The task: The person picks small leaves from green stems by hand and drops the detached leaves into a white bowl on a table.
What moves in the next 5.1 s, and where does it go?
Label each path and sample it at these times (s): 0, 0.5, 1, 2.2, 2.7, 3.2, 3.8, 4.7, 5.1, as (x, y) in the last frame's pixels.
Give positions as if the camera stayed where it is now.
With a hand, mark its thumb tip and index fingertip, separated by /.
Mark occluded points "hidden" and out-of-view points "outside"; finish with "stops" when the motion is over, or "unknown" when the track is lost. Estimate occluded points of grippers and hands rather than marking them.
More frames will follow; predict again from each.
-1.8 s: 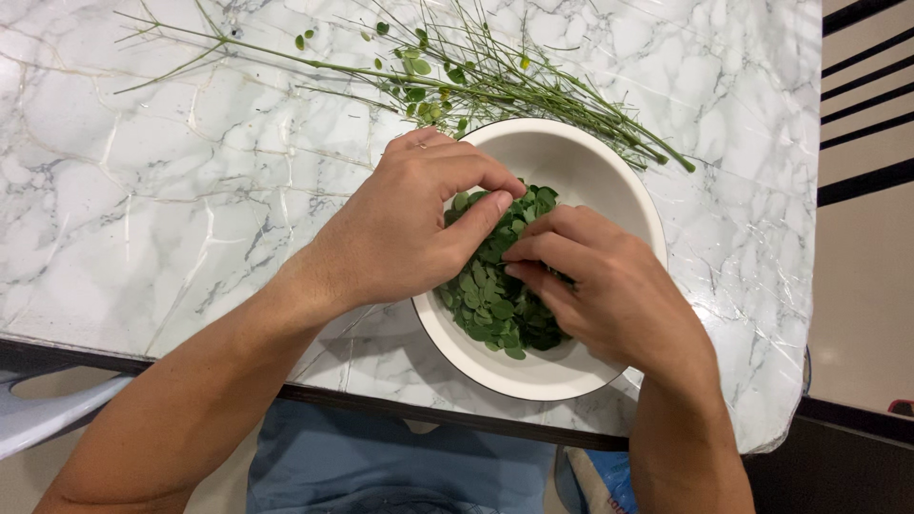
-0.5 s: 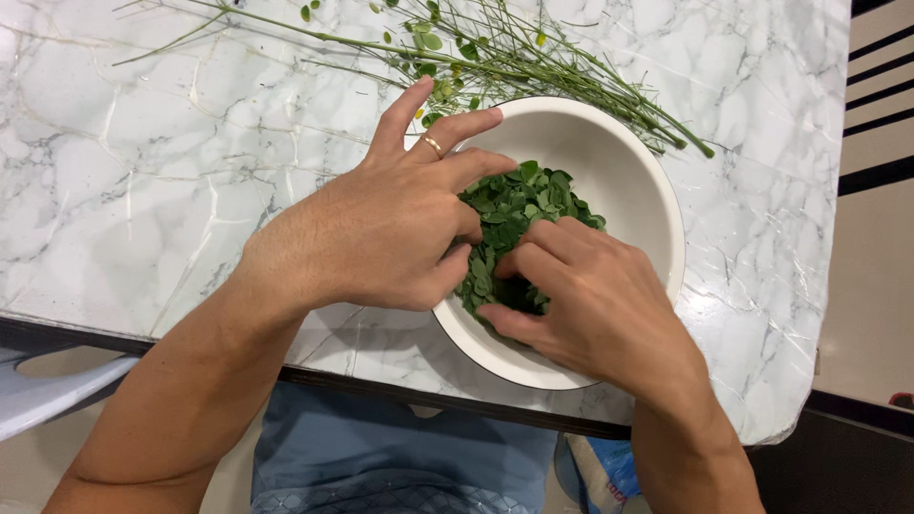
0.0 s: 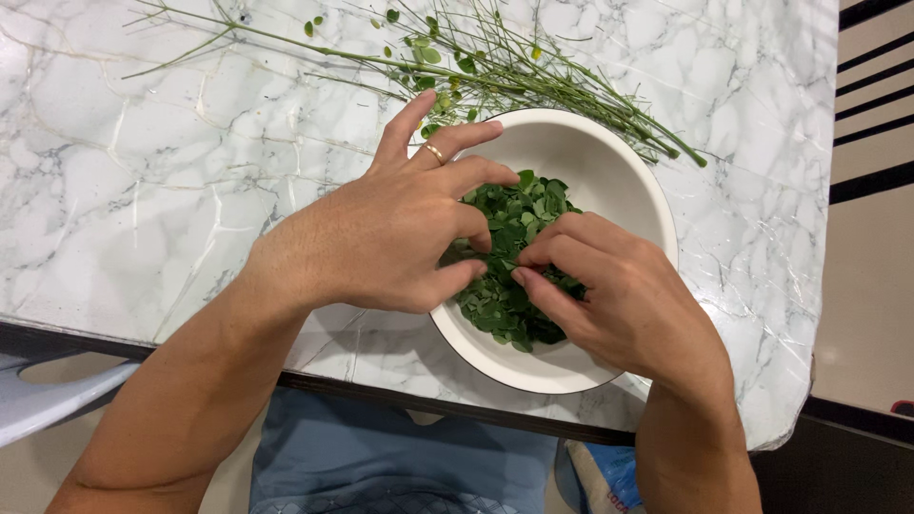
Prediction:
left hand: (466, 267)/(459, 260) (458, 262)/(449, 264) (453, 259)/(444, 267) (456, 240)/(464, 255) (508, 284)/(525, 213) (523, 255)/(517, 246) (520, 261)/(500, 264) (510, 244)/(507, 256) (509, 245)/(496, 260)
right hand: (525, 281)/(531, 264) (554, 256)/(550, 221) (567, 254)/(560, 206) (536, 263)/(545, 249) (565, 256)/(568, 236) (572, 250)/(570, 232) (554, 257)/(554, 239) (533, 286)/(547, 188) (540, 252)/(534, 228)

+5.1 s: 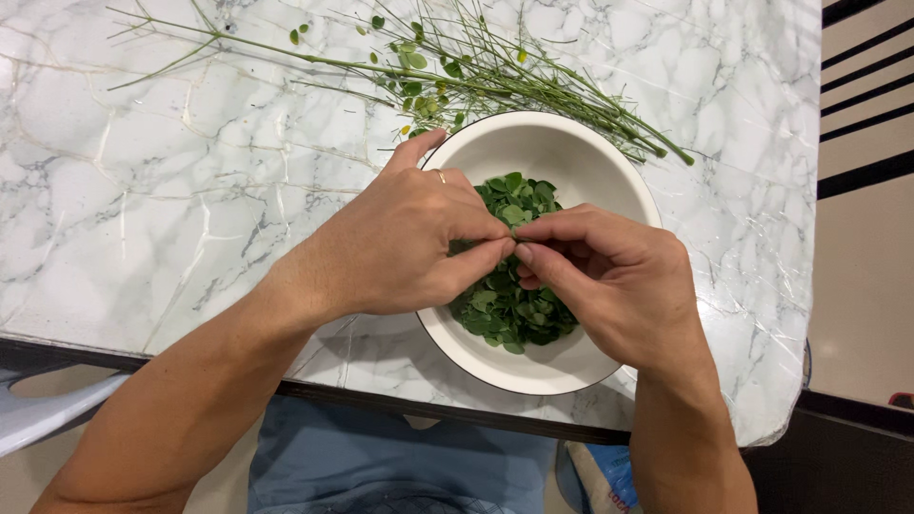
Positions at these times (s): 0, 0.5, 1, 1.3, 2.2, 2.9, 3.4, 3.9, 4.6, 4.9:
left hand: (499, 249)/(487, 264) (495, 232)/(494, 241) (500, 236)/(503, 242) (507, 250)/(507, 241) (511, 230)/(514, 222) (495, 209)/(504, 205) (497, 213)/(504, 206) (504, 248)/(499, 245) (496, 234)/(495, 235) (496, 237)/(498, 234)
right hand: (530, 255)/(524, 231) (569, 242)/(565, 220) (539, 234)/(543, 214) (542, 238)/(550, 228) (561, 222)/(564, 214) (640, 161)/(651, 161) (550, 251)/(557, 236) (542, 255)/(546, 238) (541, 255)/(548, 238) (526, 262)/(546, 208)

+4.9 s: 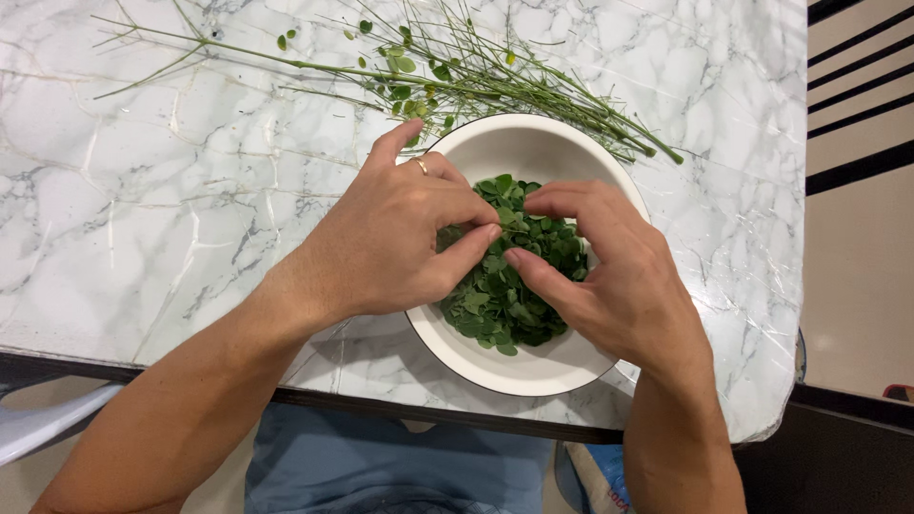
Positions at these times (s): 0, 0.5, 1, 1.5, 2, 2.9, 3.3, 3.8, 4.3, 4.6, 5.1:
left hand: (484, 237)/(487, 234) (488, 248)/(489, 252) (463, 293)/(470, 293) (443, 225)/(461, 236) (433, 214)/(456, 236) (435, 215)/(458, 237) (429, 217)/(457, 238) (433, 218)/(459, 238) (431, 216)/(456, 237) (430, 218)/(453, 239) (427, 221)/(439, 254)
right hand: (515, 261)/(533, 207) (535, 231)/(540, 218) (664, 147)/(661, 131) (526, 253)/(517, 232) (513, 271)/(522, 239) (519, 333)/(529, 250) (547, 261)/(541, 231) (576, 248)/(580, 236) (514, 315)/(511, 242) (540, 264)/(528, 231) (548, 276)/(552, 255)

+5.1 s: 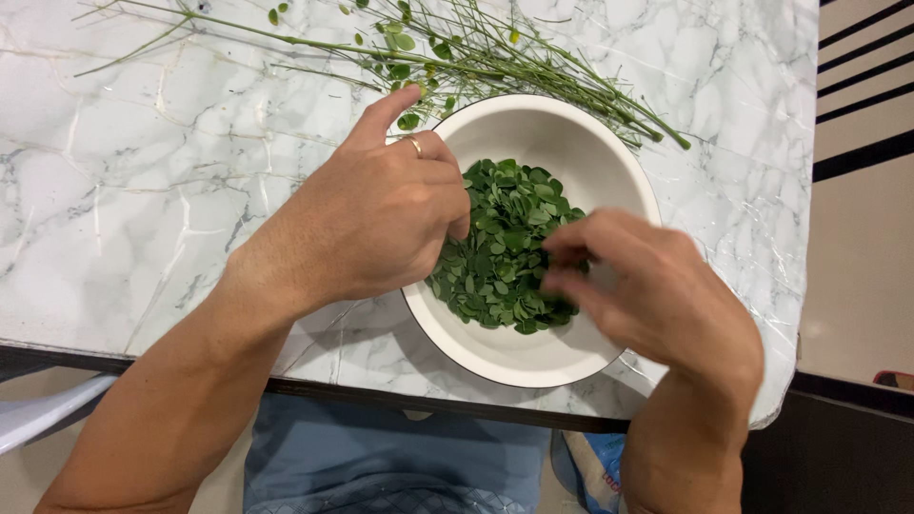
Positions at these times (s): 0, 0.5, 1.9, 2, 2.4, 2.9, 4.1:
left hand: (430, 205)/(442, 240) (429, 211)/(444, 246) (502, 241)/(494, 240) (497, 229)/(490, 229) (488, 221)/(485, 221) (458, 186)/(478, 193) (455, 178)/(476, 191)
right hand: (554, 264)/(559, 242) (598, 229)/(608, 192) (543, 246)/(543, 215) (552, 240)/(554, 207) (556, 232)/(550, 201) (523, 272)/(480, 203) (567, 266)/(536, 252)

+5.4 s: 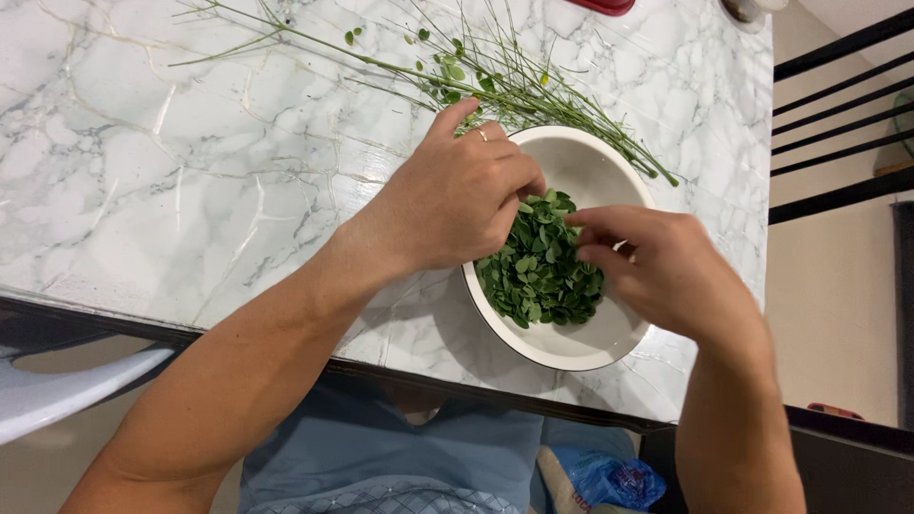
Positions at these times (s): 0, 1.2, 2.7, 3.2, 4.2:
left hand: (509, 186)/(526, 196) (510, 193)/(523, 202) (510, 205)/(522, 207) (520, 194)/(533, 198) (514, 188)/(528, 193)
right hand: (580, 249)/(569, 216) (527, 269)/(528, 226) (588, 269)/(578, 239) (573, 282)/(568, 257) (597, 246)/(592, 192)

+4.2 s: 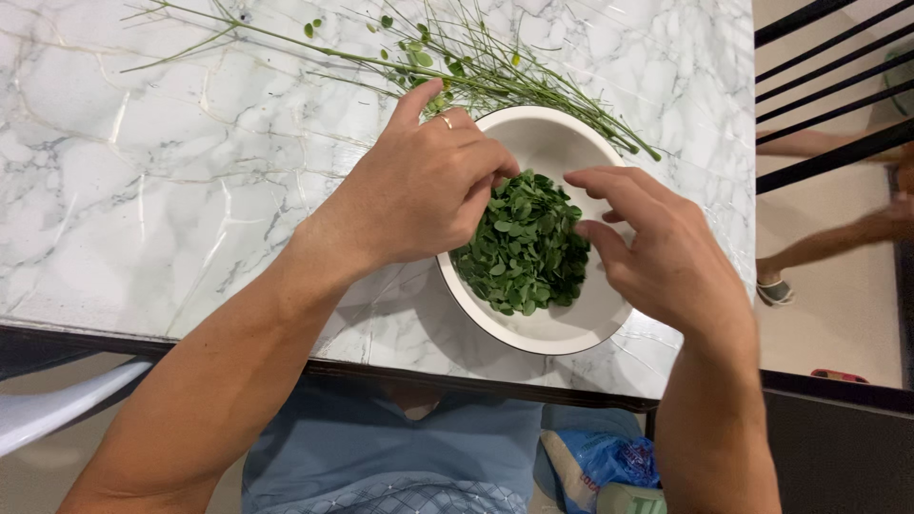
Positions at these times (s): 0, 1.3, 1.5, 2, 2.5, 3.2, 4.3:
white bowl with dark rim: (540, 230) (540, 230) (540, 230) (540, 230) (540, 230) (540, 230) (406, 183)
pile of small green leaves: (520, 244) (527, 248) (528, 248) (524, 246) (516, 242) (522, 241) (420, 220)
left hand: (486, 174)/(501, 178) (478, 183)/(493, 201) (473, 184)/(493, 201) (475, 185)/(494, 199) (477, 181)/(490, 199) (494, 215)/(495, 214) (454, 182)/(445, 169)
right hand: (576, 228)/(566, 172) (580, 229)/(572, 202) (594, 225)/(582, 198) (582, 239)/(583, 219) (501, 277)/(492, 247) (552, 231)/(548, 215) (504, 190)/(522, 136)

